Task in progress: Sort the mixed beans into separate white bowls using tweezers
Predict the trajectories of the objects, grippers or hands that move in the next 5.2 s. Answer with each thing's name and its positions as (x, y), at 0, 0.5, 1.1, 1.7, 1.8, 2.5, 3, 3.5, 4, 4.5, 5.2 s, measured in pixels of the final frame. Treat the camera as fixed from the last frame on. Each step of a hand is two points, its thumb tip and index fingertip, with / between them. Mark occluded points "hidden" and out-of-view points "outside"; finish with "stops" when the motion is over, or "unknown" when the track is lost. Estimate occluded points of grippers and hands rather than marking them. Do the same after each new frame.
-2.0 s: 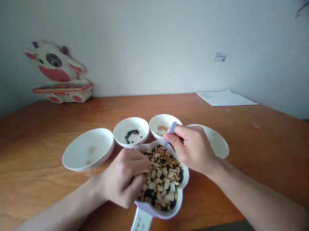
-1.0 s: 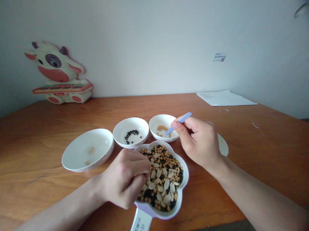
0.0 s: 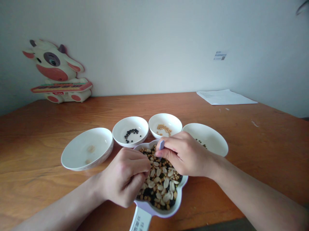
light purple tweezers: (161, 148) (160, 149) (160, 149) (161, 148) (163, 146) (160, 147) (160, 147) (159, 147) (160, 146) (168, 134) (182, 116)
right hand: (156, 152)/(162, 157) (156, 151)/(160, 158) (154, 153)/(162, 159) (157, 150)/(172, 158) (158, 149)/(175, 157) (154, 151)/(170, 156) (156, 148)/(171, 155) (153, 150)/(170, 156) (155, 149)/(165, 156) (162, 134)/(166, 143) (178, 115)/(179, 125)

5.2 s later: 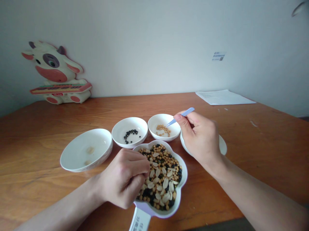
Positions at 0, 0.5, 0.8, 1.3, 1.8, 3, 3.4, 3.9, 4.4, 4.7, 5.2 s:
light purple tweezers: (181, 116) (163, 141) (162, 143) (161, 145) (161, 145) (162, 141) (180, 119) (180, 117) (178, 118) (177, 120) (162, 144)
right hand: (176, 116)/(178, 126) (160, 143)/(175, 152) (158, 143)/(176, 151) (155, 146)/(172, 153) (155, 146)/(172, 154) (157, 143)/(172, 154) (175, 117)/(181, 131) (176, 115)/(179, 127) (174, 117)/(179, 129) (173, 118)/(179, 130) (158, 147)/(174, 154)

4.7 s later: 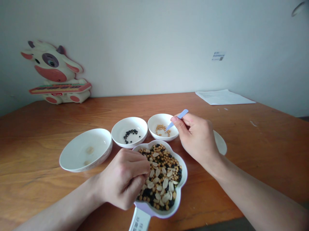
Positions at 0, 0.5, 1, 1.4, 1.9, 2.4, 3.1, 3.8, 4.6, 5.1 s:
light purple tweezers: (177, 119) (162, 144) (162, 144) (161, 144) (162, 144) (162, 143) (162, 141) (178, 119) (170, 139) (162, 146)
right hand: (173, 118)/(178, 130) (158, 146)/(174, 154) (158, 146)/(176, 152) (156, 147)/(174, 153) (157, 145)/(174, 153) (157, 145)/(174, 153) (158, 142)/(173, 152) (174, 117)/(177, 128) (163, 141)/(171, 151) (158, 147)/(176, 154)

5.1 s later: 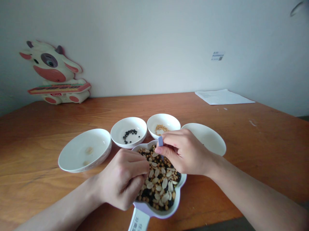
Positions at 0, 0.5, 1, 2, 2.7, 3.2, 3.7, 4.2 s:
light purple tweezers: (161, 146) (158, 148) (158, 147) (158, 147) (186, 114) (179, 116) (162, 139) (163, 142)
right hand: (157, 147)/(175, 154) (153, 151)/(169, 157) (154, 151)/(170, 158) (154, 150)/(171, 159) (181, 112)/(180, 124) (175, 115)/(176, 127) (157, 143)/(173, 152) (160, 143)/(177, 152)

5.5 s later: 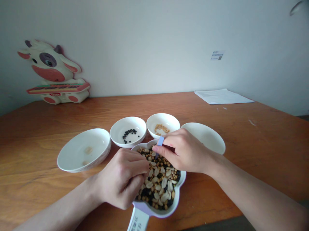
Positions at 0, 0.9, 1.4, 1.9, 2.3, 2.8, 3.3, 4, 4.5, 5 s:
light purple tweezers: (159, 146) (160, 145) (160, 145) (161, 142) (161, 143) (161, 141) (162, 143) (161, 142) (162, 142) (179, 118)
right hand: (154, 146)/(171, 157) (156, 145)/(173, 156) (155, 147)/(173, 156) (156, 143)/(174, 154) (157, 144)/(174, 153) (157, 142)/(174, 152) (158, 144)/(174, 154) (157, 143)/(174, 154) (157, 143)/(174, 153) (176, 115)/(191, 133)

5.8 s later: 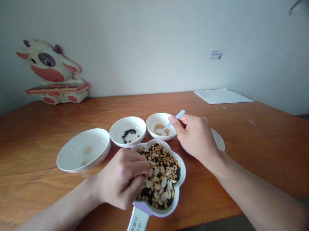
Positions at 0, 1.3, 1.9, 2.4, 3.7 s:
light purple tweezers: (174, 120) (166, 138) (166, 139) (165, 142) (163, 145)
right hand: (171, 119)/(184, 132) (161, 138)/(174, 150) (162, 139)/(175, 150) (162, 143)/(178, 151) (159, 146)/(176, 153)

